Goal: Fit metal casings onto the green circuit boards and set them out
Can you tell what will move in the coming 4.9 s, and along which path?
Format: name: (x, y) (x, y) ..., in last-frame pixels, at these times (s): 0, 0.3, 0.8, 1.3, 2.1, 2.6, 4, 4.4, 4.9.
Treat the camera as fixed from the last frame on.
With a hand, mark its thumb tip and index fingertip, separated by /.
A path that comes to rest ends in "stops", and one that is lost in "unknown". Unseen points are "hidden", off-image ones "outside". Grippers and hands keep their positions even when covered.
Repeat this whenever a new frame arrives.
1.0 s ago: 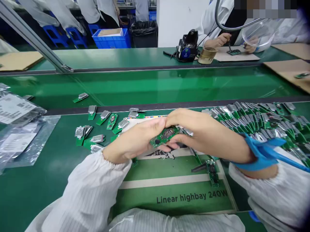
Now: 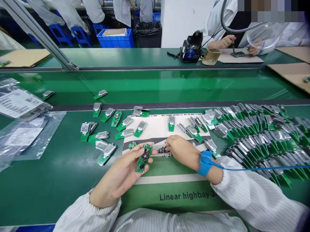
green circuit board with metal casing: (144, 159) (145, 159) (156, 169) (174, 178) (176, 188) (177, 187) (188, 120) (181, 110) (181, 111)
green circuit board with metal casing: (101, 94) (101, 94) (101, 94) (101, 94) (101, 94) (101, 94) (101, 94) (129, 99) (157, 104)
left hand: (146, 149)/(151, 145) (145, 148)/(153, 145) (167, 167)/(165, 159) (182, 186)/(170, 177) (186, 199)/(176, 188) (185, 197)/(179, 186) (173, 107)/(169, 104) (171, 93)/(170, 90) (162, 109)/(161, 100)
right hand: (166, 148)/(168, 148) (172, 146)/(169, 150) (181, 156)/(183, 160) (196, 173)/(194, 177) (194, 186)/(192, 193) (192, 186)/(190, 197) (186, 114)/(186, 113) (176, 106)/(177, 104) (163, 142)/(165, 142)

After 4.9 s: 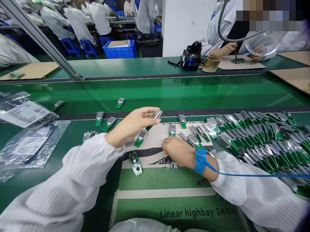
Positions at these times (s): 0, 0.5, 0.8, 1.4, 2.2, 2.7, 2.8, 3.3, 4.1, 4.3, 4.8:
green circuit board with metal casing: (156, 118) (146, 168) (158, 180) (174, 199) (174, 197) (174, 191) (175, 190) (174, 183) (164, 132) stops
green circuit board with metal casing: (121, 102) (121, 102) (121, 102) (121, 102) (121, 102) (121, 102) (121, 102) (121, 102) (121, 102) (121, 102) (197, 91)
left hand: (162, 120)/(161, 110) (151, 160)/(152, 149) (164, 177)/(163, 157) (184, 210)/(185, 191) (184, 209)/(183, 193) (182, 203)/(183, 190) (183, 203)/(182, 188) (181, 195)/(182, 181) (166, 124)/(159, 126) (174, 102)/(170, 101) (187, 97)/(186, 95)
right hand: (164, 152)/(166, 152) (174, 148)/(170, 154) (188, 154)/(183, 165) (195, 190)/(194, 196) (193, 193)/(186, 201) (190, 188)/(196, 186) (191, 187)/(197, 181) (186, 175)/(185, 173) (174, 157)/(168, 158) (176, 154)/(169, 158) (178, 156)/(171, 157)

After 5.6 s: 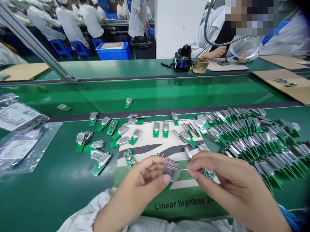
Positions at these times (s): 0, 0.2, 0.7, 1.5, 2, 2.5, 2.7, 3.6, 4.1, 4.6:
green circuit board with metal casing: (171, 172) (177, 181) (177, 180) (176, 178) (174, 173) (179, 133) (175, 133) (171, 137) stops
green circuit board with metal casing: (128, 102) (128, 102) (128, 102) (128, 102) (128, 102) (128, 102) (128, 102) (158, 121) (147, 175) (152, 175)
left hand: (174, 175)/(172, 167) (183, 191)/(177, 181) (185, 195)/(179, 183) (182, 191)/(180, 182) (179, 182)/(178, 175) (181, 133)/(177, 132) (178, 131)/(172, 129) (164, 121)/(165, 117) (157, 173)/(157, 159) (163, 180)/(159, 162)
right hand: (197, 170)/(193, 177) (203, 180)/(196, 186) (198, 188)/(184, 181) (192, 174)/(190, 177) (186, 162)/(185, 166) (173, 159)/(167, 161) (173, 159)/(167, 163) (172, 159)/(164, 160) (171, 160)/(165, 162) (173, 159)/(169, 161)

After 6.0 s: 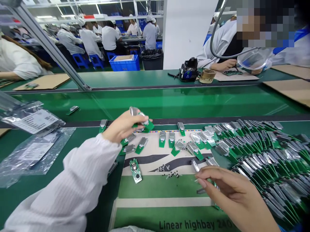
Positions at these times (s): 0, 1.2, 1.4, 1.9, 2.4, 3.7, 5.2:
green circuit board with metal casing: (145, 122) (174, 211) (173, 211) (172, 210) (173, 213) (172, 212) (189, 171)
green circuit board with metal casing: (136, 114) (141, 210) (142, 211) (141, 214) (141, 219) (142, 229) (145, 180)
left hand: (150, 118)/(144, 116) (180, 228)/(154, 208) (178, 225)/(155, 208) (177, 223)/(159, 206) (179, 231)/(156, 214) (176, 228)/(159, 219) (164, 181)/(157, 175)
right hand: (201, 180)/(196, 182) (189, 213)/(187, 216) (187, 210)/(185, 216) (187, 207)/(188, 219) (192, 210)/(189, 221) (188, 216)/(198, 203) (186, 171)/(189, 171)

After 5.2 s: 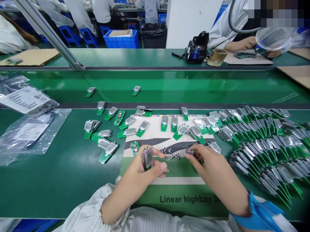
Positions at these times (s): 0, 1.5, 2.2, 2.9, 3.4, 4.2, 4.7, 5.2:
green circuit board with metal casing: (148, 159) hidden (140, 147) (153, 187) (152, 189) (154, 195) (155, 197) (156, 203)
green circuit board with metal casing: (137, 90) (156, 84) (161, 157) (179, 183) (178, 185) (177, 188) stops
left hand: (166, 161)/(159, 156) (160, 84)/(156, 82) (163, 152)/(149, 149) (183, 194)/(160, 190) (186, 197)/(161, 194) (181, 196)/(164, 198) (179, 196)/(164, 195) (180, 191)/(166, 197)
right hand: (187, 154)/(190, 153) (188, 148)/(183, 156) (198, 160)/(195, 163) (197, 191)/(184, 192) (194, 191)/(182, 190) (196, 183)/(193, 196) (196, 184)/(194, 195) (193, 188)/(189, 192)

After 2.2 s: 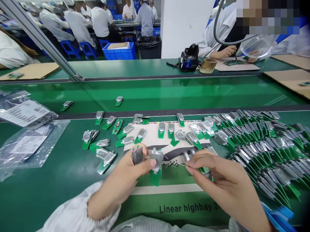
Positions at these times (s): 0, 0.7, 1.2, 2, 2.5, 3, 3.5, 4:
green circuit board with metal casing: (138, 156) (150, 197) (150, 199) (151, 205) (152, 207) (153, 213) (154, 208) (155, 204)
left hand: (159, 161)/(146, 158) (180, 202)/(157, 199) (182, 205)/(158, 203) (178, 205)/(160, 207) (176, 205)/(160, 205) (177, 199)/(162, 206) (174, 203)/(163, 206) (173, 198)/(164, 202)
right hand: (193, 167)/(190, 170) (192, 198)/(178, 200) (190, 199)/(177, 198) (190, 191)/(185, 203) (191, 191)/(185, 202) (188, 196)/(184, 199) (189, 185)/(181, 188) (189, 196)/(198, 191)

